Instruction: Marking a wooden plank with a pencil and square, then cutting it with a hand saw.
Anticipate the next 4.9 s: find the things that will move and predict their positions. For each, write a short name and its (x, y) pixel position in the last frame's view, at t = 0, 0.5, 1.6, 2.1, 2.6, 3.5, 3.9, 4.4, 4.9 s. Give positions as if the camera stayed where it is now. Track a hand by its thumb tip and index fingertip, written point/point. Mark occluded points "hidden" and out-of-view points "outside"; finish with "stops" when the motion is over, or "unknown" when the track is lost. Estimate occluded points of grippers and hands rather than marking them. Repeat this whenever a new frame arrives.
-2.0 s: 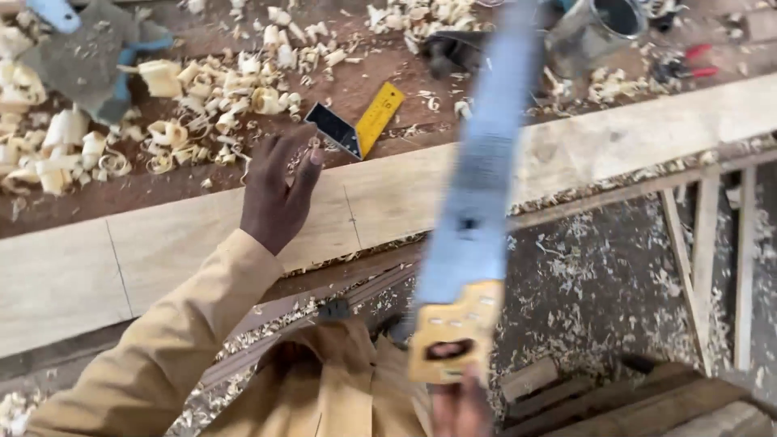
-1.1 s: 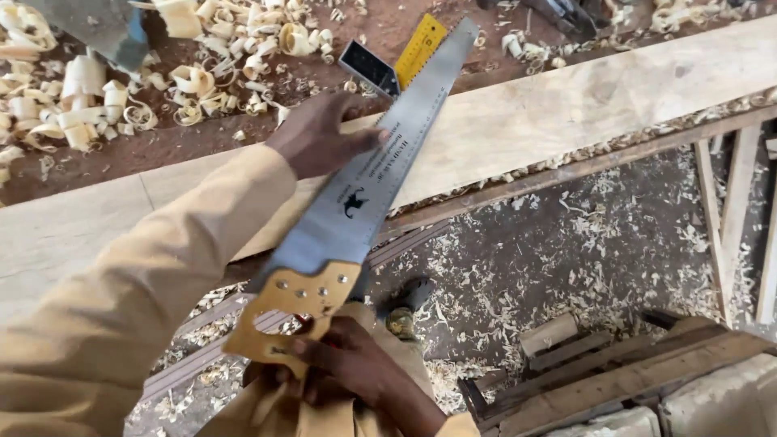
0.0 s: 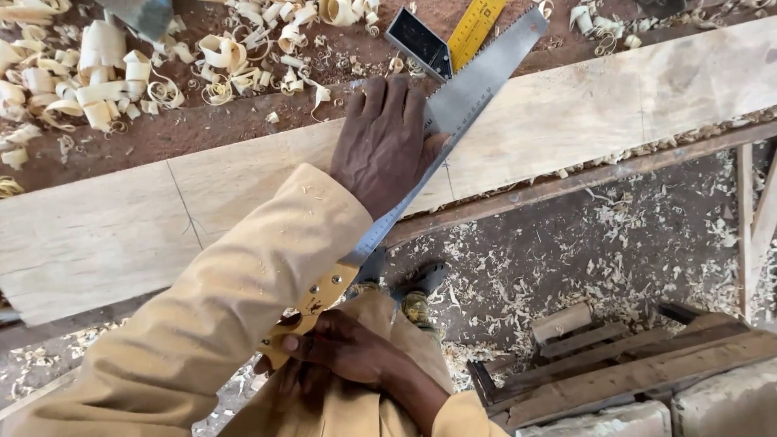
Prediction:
red pencil: hidden hidden hidden hidden hidden (379, 263) (381, 256) (384, 256) (474, 210)
left hand: (453, 136)/(419, 100) (460, 136)/(438, 101) (475, 139)/(438, 98) (474, 134)/(438, 98) (465, 126)/(439, 99) (471, 133)/(439, 102) (469, 136)/(442, 102) (472, 144)/(443, 100) (468, 145)/(442, 102)
right hand: (280, 344)/(277, 374) (254, 353)/(260, 394) (255, 354)/(261, 390) (258, 351)/(265, 382) (363, 312)/(345, 317) (365, 250)/(356, 257) (362, 252)/(357, 257) (366, 250)/(360, 258) (465, 206)/(465, 196)

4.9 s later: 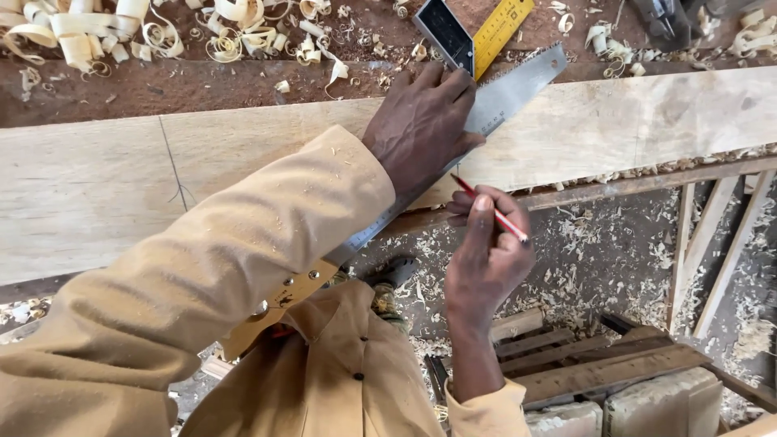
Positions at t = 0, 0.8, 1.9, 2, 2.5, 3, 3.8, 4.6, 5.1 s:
hand saw with yellow wooden handle: (398, 206) (396, 205) (398, 200) (392, 201) (406, 199) (419, 194) (641, 259) (628, 153) (642, 155)
red pencil: (490, 209) (462, 197) (478, 206) (471, 227) (416, 261) (564, 266) (771, 272) hidden hidden
left hand: (484, 143)/(465, 96) (479, 140)/(463, 95) (480, 133)/(462, 100) (477, 134)/(462, 94) (497, 135)/(468, 101) (500, 100)/(497, 86) (614, 244)/(590, 242) (527, 165)/(523, 195) (541, 151)/(532, 188)
right hand: (483, 204)/(481, 194) (461, 186)/(456, 183) (472, 204)/(470, 187) (474, 201)/(473, 182) (423, 249)/(406, 244) (332, 280)/(324, 276) (732, 280)/(728, 272) unknown

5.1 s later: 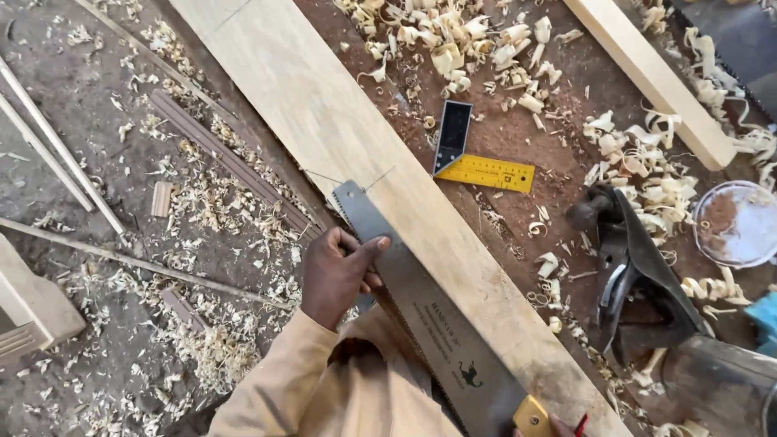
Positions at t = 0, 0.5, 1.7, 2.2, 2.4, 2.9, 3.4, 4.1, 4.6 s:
hand saw with yellow wooden handle: (443, 336) (435, 346) (436, 321) (434, 318) (435, 334) (436, 322) (436, 324) (414, 308) (425, 319)
red pencil: hidden hidden outside outside (563, 433) (562, 425) (572, 385) (390, 193) (481, 298)
left hand: (390, 239)/(362, 258) (383, 245)/(355, 261) (391, 240)/(367, 253) (392, 241)/(366, 253) (391, 242)/(361, 256) (407, 249)/(366, 240) (407, 259)/(364, 243) (405, 252)/(374, 247) (401, 262)/(363, 251)

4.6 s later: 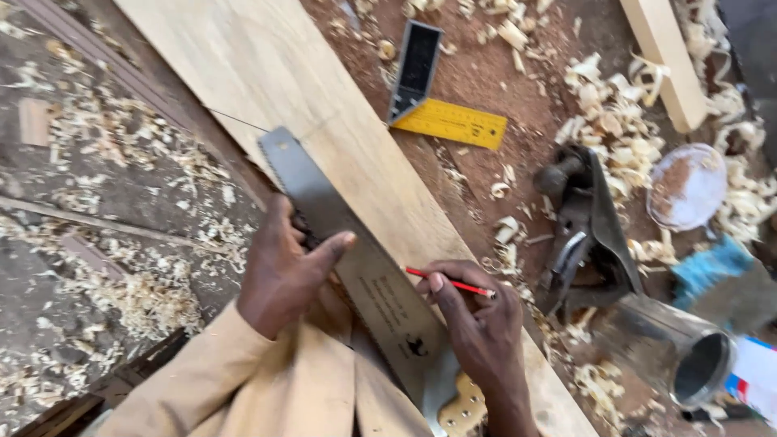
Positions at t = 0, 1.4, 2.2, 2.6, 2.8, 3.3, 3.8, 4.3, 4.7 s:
hand saw with yellow wooden handle: (382, 297) (381, 296) (387, 294) (407, 326) (400, 360) outside outside outside outside
red pencil: (449, 282) (386, 193) (398, 192) (601, 427) outside outside outside outside outside
left hand: (355, 233)/(307, 217) (357, 233)/(310, 225) (356, 222)/(316, 215) (361, 264)/(337, 268) (366, 319)/(347, 362) outside outside outside outside
right hand: (433, 272)/(418, 271) (370, 192)/(369, 208) (379, 185)/(368, 190) (577, 389)/(559, 364) outside outside outside outside outside

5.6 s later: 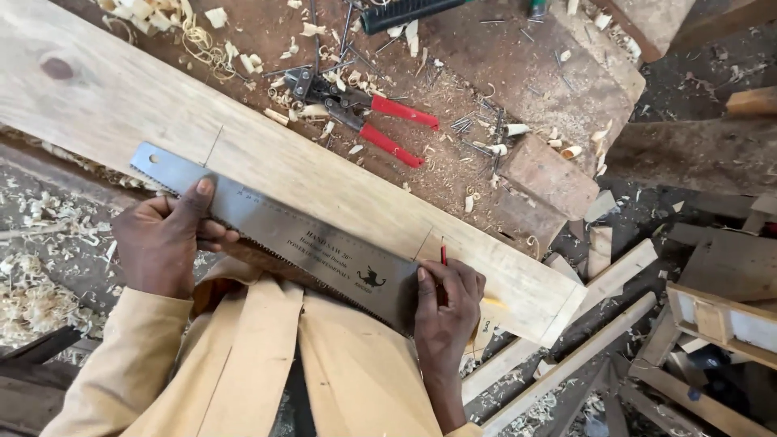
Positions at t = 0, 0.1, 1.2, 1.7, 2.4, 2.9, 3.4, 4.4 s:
red pencil: (443, 267) (445, 264) (439, 259) (443, 261) (462, 267) (439, 270) (407, 261) (217, 168)
left hand: (209, 179)/(201, 217) (209, 178)/(201, 217) (237, 195)/(214, 216) (283, 211)/(240, 228) (289, 209)/(242, 226) (291, 213)/(246, 230) (292, 210)/(246, 228) (282, 220)/(259, 227)
right hand: (423, 273)/(423, 264) (424, 272)/(423, 263) (418, 270)/(418, 262) (423, 271)/(420, 264) (453, 267)/(443, 262) (430, 269)/(425, 262) (393, 258)/(388, 254) (200, 170)/(191, 170)

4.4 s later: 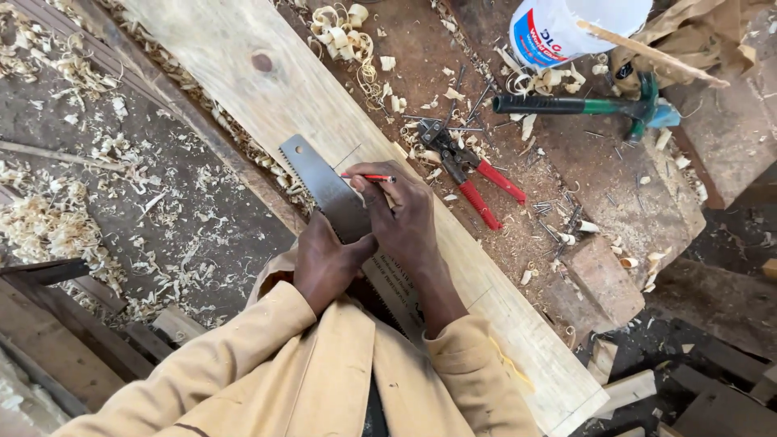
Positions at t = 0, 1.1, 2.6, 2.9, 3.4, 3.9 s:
hand saw with yellow wooden handle: (386, 273) (403, 274) (410, 311) (439, 344) (433, 341) (442, 353)
red pencil: (369, 177) (489, 299) (547, 412) outside outside outside
left hand: (375, 234)/(348, 233) (381, 232)/(345, 232) (381, 273)/(355, 290) (450, 314)/(435, 301) (444, 305)/(413, 313) (454, 318)/(412, 323)
right hand: (357, 175)/(349, 172) (474, 291)/(465, 288) (534, 398)/(529, 386) (505, 433)/(503, 425) outside/(466, 436) outside

